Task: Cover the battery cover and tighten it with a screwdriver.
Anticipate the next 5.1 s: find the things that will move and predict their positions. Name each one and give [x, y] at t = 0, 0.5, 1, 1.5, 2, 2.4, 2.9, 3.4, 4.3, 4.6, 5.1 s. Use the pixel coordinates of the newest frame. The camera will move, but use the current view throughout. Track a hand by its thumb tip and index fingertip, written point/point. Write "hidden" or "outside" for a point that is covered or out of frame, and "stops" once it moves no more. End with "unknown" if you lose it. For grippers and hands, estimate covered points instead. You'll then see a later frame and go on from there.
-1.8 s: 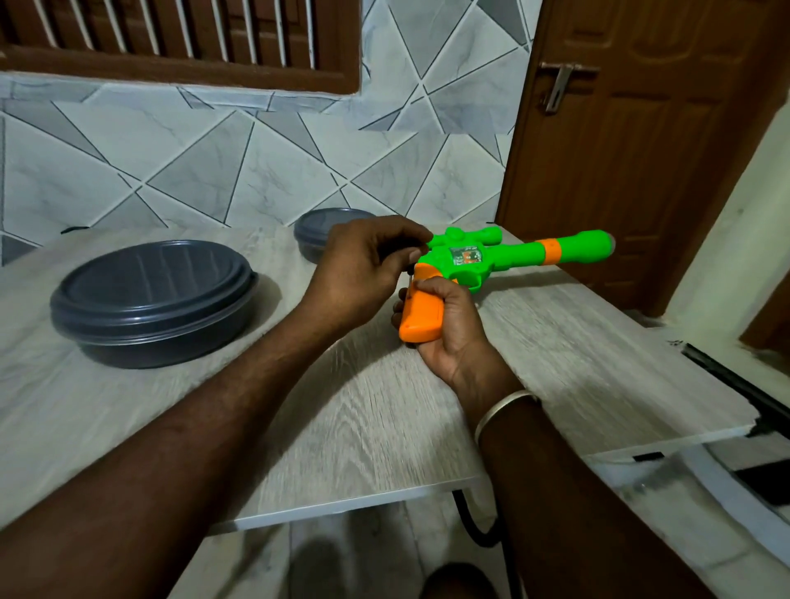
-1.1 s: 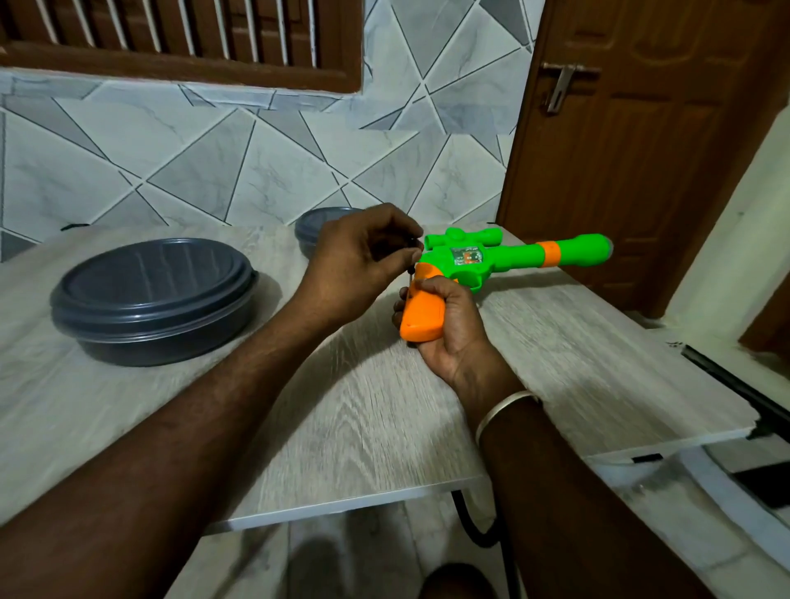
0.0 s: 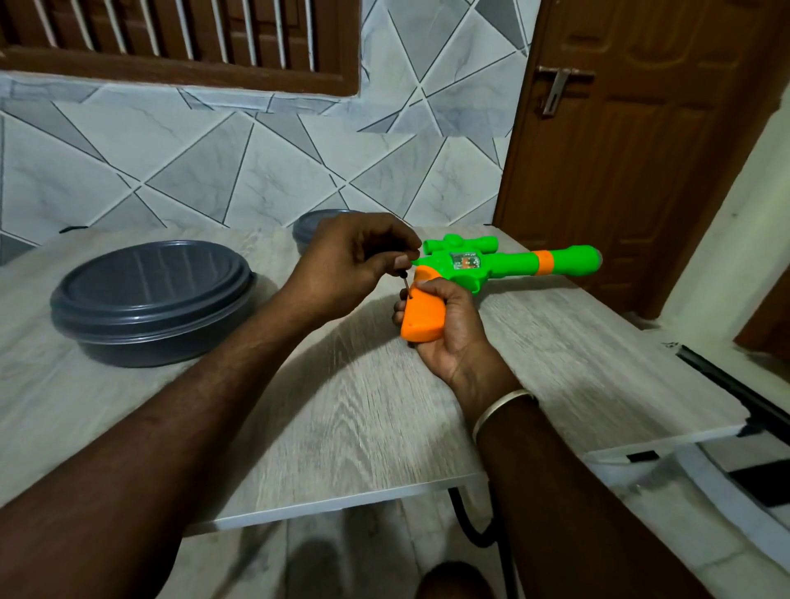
green and orange toy gun: [468, 264] [470, 266] [470, 266] [468, 265] [432, 243] [453, 248] [510, 285] [514, 296] [519, 294] stops
small black-handled screwdriver: [402, 273] [372, 261] [364, 312] [354, 315] [344, 317] stops
left hand: [398, 256]/[409, 246] [375, 239]/[377, 236] [355, 312]/[357, 305] [356, 296]/[347, 293] [390, 210]/[375, 210] [420, 237]/[419, 237] [498, 271]/[467, 292] [494, 287]/[474, 299] [500, 281]/[479, 286] [491, 248]/[464, 241] [352, 218]/[352, 225]
right hand: [413, 286]/[410, 281] [414, 285]/[405, 287] [413, 285]/[404, 286] [412, 284]/[405, 285] [404, 298]/[389, 305] [506, 280]/[477, 297] [606, 289]/[597, 289] [600, 296]/[607, 295] [606, 294]/[616, 296] [605, 276]/[622, 264] [404, 275]/[406, 263]

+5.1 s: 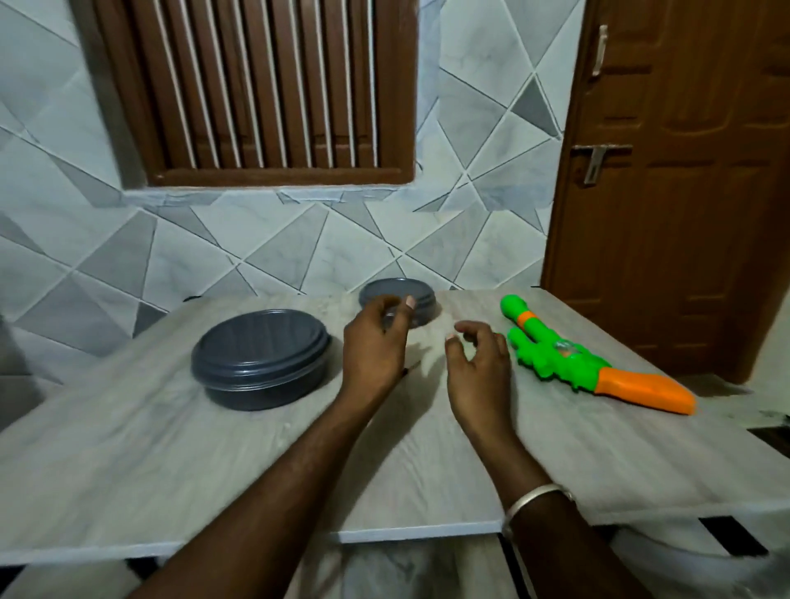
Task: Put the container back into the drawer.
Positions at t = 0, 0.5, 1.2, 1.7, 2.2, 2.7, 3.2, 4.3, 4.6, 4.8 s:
small black-handled screwdriver: [409, 368] [409, 368] [382, 346] [363, 331] [375, 323] [387, 315] [468, 313] hidden hidden hidden
large round grey lidded container: [262, 357] [262, 357] [262, 357] [262, 357] [251, 354] [301, 327] [383, 318] [462, 295] [456, 294] [440, 299]
small round grey lidded container: [399, 298] [399, 298] [399, 298] [399, 298] [399, 298] [399, 298] hidden [387, 297] [372, 289] [343, 271]
left hand: [405, 293]/[404, 297] [348, 321]/[354, 324] [355, 319]/[360, 323] [233, 282]/[245, 286] [199, 334]/[197, 345] [249, 304]/[247, 305] [341, 298]/[321, 287] [384, 289]/[358, 304] [370, 281]/[335, 292] [345, 267]/[315, 293]
right hand: [447, 337]/[449, 327] [388, 356]/[412, 353] [382, 363]/[396, 359] [360, 345]/[347, 336] [295, 325]/[302, 337] [369, 308]/[356, 318] [453, 304]/[433, 315] [520, 296]/[507, 298] [514, 296]/[502, 298] [500, 292]/[487, 294]

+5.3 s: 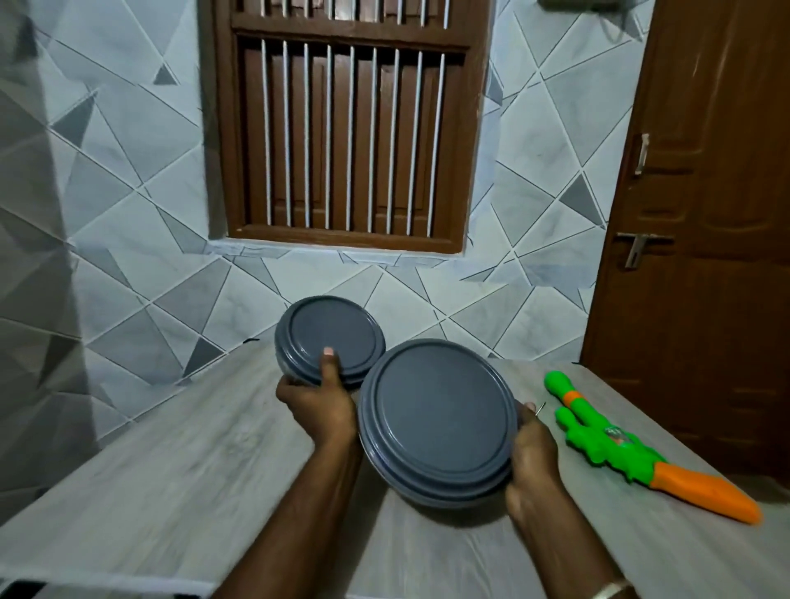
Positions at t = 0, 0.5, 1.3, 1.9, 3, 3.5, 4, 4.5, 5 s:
small black-handled screwdriver: [539, 411] [537, 402] [538, 295] [563, 225] [532, 193] [760, 121] outside hidden hidden
large round grey lidded container: [438, 421] [435, 417] [468, 300] [494, 232] [508, 209] outside hidden hidden hidden
small round grey lidded container: [330, 342] [327, 336] [391, 271] [409, 217] [345, 147] hidden hidden hidden hidden
left hand: [330, 350]/[303, 372] [334, 344]/[305, 368] [398, 262]/[376, 285] [417, 204]/[397, 229] [390, 117]/[354, 183] unknown
right hand: [506, 400]/[484, 401] [509, 398]/[487, 399] [522, 301]/[503, 297] [545, 235]/[527, 232] [513, 205]/[505, 202] [766, 141]/outside unknown

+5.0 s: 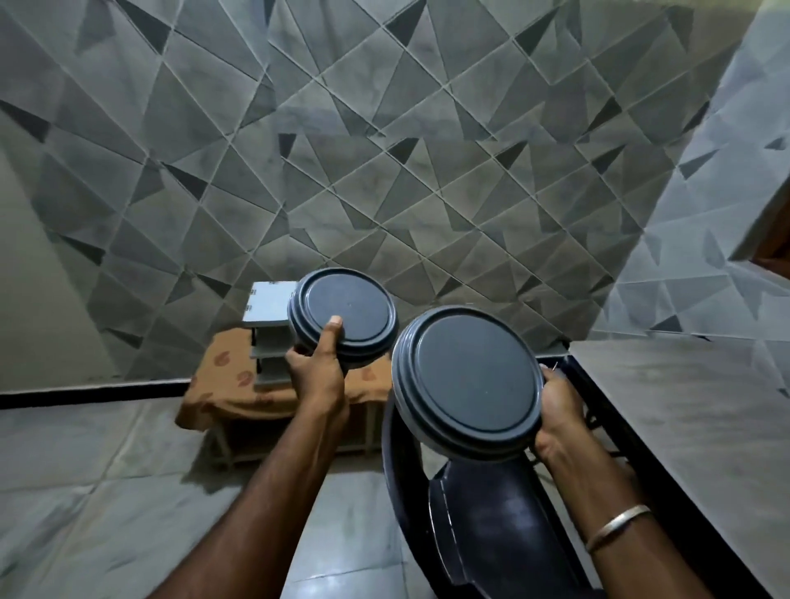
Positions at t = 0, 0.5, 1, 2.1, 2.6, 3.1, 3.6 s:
small black-handled screwdriver: [553, 367] [416, 296] [379, 272] [349, 283] [337, 286] [326, 324] [317, 340]
large round grey lidded container: [468, 383] [360, 311] [335, 284] [317, 289] [304, 295] [292, 330] [278, 343]
small round grey lidded container: [343, 316] [279, 272] [293, 255] [289, 296] stops
left hand: [339, 322]/[315, 336] [270, 263]/[255, 282] [284, 243]/[278, 258] [282, 283]/[279, 297] [273, 286]/[265, 296] [270, 317]/[276, 324] [259, 335]/[262, 341]
right hand: [523, 365]/[508, 370] [403, 299]/[391, 300] [368, 274]/[359, 272] [341, 285]/[333, 282] [329, 289]/[321, 286] [317, 326]/[310, 323] [310, 342]/[302, 342]

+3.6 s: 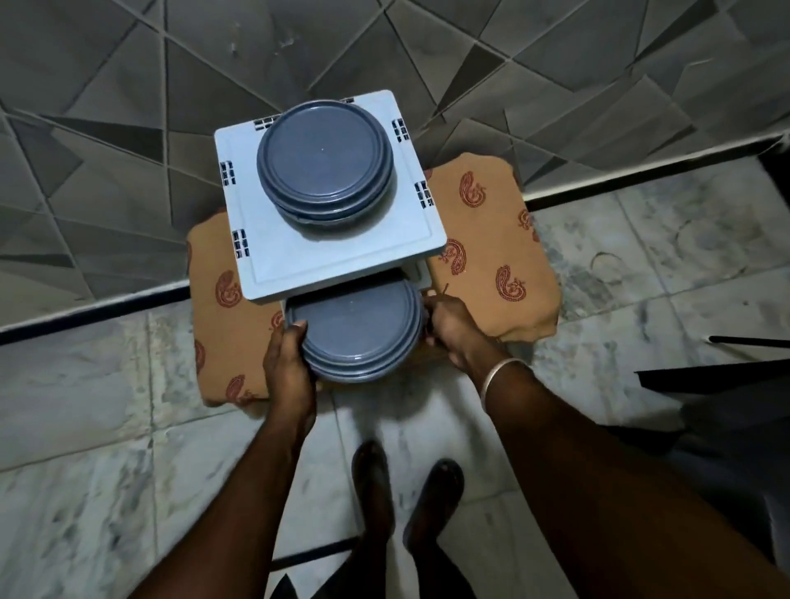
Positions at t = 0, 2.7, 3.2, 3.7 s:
large round grey lidded container: [355, 324] hidden hidden [358, 284]

